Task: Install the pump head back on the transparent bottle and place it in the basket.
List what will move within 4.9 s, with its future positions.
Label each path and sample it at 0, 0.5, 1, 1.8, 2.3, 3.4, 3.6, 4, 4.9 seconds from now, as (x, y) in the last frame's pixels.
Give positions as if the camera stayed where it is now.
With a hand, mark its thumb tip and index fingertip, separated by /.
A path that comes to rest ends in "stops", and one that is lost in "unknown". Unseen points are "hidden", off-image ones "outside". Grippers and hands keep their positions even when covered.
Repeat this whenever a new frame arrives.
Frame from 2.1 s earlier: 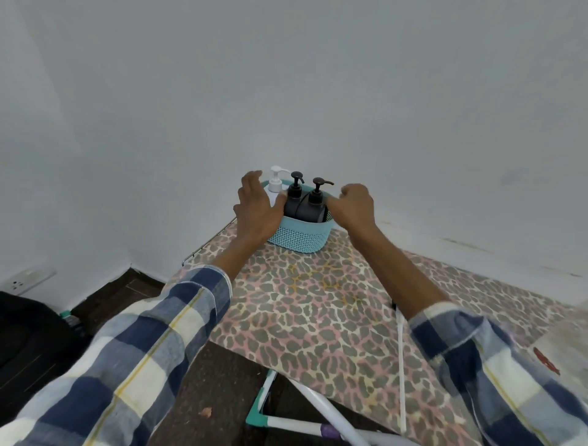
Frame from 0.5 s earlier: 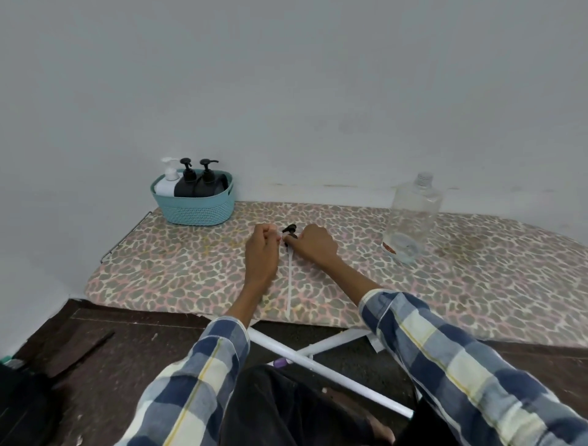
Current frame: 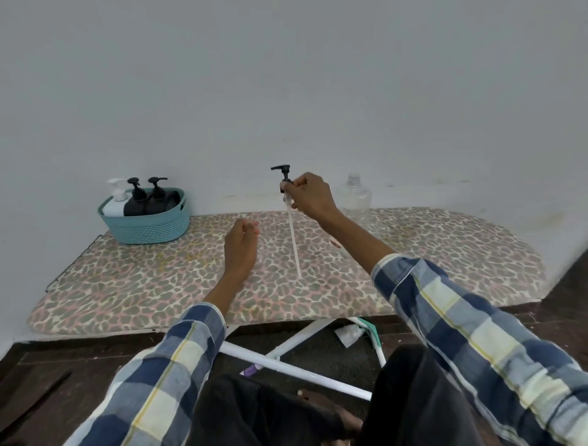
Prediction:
black pump head with white tube: (286, 182) (403, 116) (453, 127) (361, 115) (384, 97) (295, 180) (297, 179) (295, 178) (292, 180)
transparent plastic bottle: (352, 207) (352, 207) (350, 220) (288, 228) stops
left hand: (250, 225)/(259, 228) (340, 208)/(330, 188) (369, 202)/(342, 181) (300, 217)/(283, 192) (305, 220)/(288, 193) (304, 220)/(280, 191) (306, 221)/(282, 191) (305, 222)/(281, 191) (302, 222)/(277, 194)
right hand: (283, 184)/(292, 195) (391, 122)/(382, 135) (432, 135)/(422, 149) (353, 117)/(347, 128) (375, 100)/(377, 106) (295, 193)/(299, 182) (287, 193)/(306, 188) (296, 193)/(290, 182) (282, 193)/(294, 181)

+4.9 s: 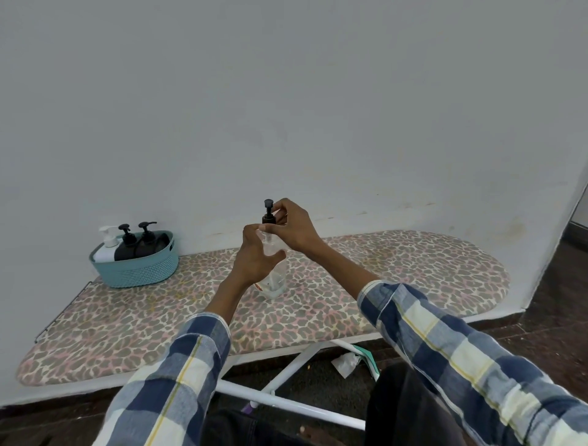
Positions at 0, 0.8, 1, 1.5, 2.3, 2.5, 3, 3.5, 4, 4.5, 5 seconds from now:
black pump head with white tube: (269, 216) (270, 215) (257, 218) stops
left hand: (282, 252)/(258, 229) (266, 244)/(260, 225) (257, 225)/(263, 217) (271, 224)/(257, 217) (260, 227)/(267, 218) (269, 224)/(269, 217) (259, 223)/(266, 217) (256, 226)/(253, 219) (271, 219)/(265, 217) (258, 227)/(256, 217) (244, 231)/(255, 217)
right hand: (261, 228)/(272, 217) (257, 237)/(267, 219) (253, 257)/(264, 229) (255, 258)/(266, 229) stops

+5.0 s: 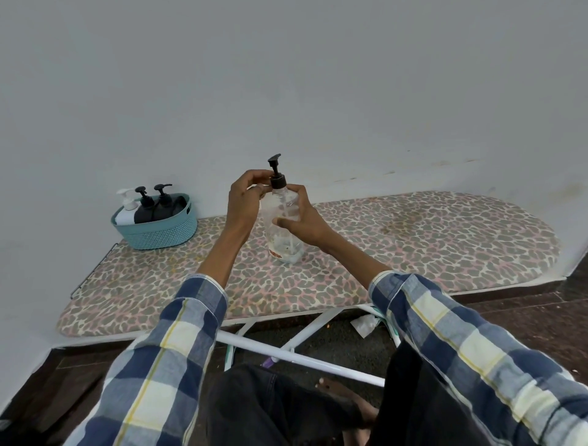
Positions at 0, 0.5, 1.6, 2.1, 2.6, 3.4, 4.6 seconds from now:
black pump head with white tube: (277, 177) (276, 178) (275, 177) (286, 143) (243, 171) (272, 181) (228, 179)
transparent plastic bottle: (284, 225) (284, 226) (285, 226) (305, 214) (282, 217) (293, 239) (241, 221)
left hand: (260, 192)/(271, 177) (279, 186)/(283, 175) (285, 180)/(276, 179) (286, 152)/(296, 147) (273, 159)/(271, 174) (289, 191)/(294, 191) (257, 208)/(220, 186)
right hand: (273, 221)/(287, 190) (273, 222)/(285, 190) (273, 221)/(285, 189) (308, 170)/(280, 187) (273, 242)/(294, 197) (283, 237)/(278, 234) (234, 238)/(247, 200)

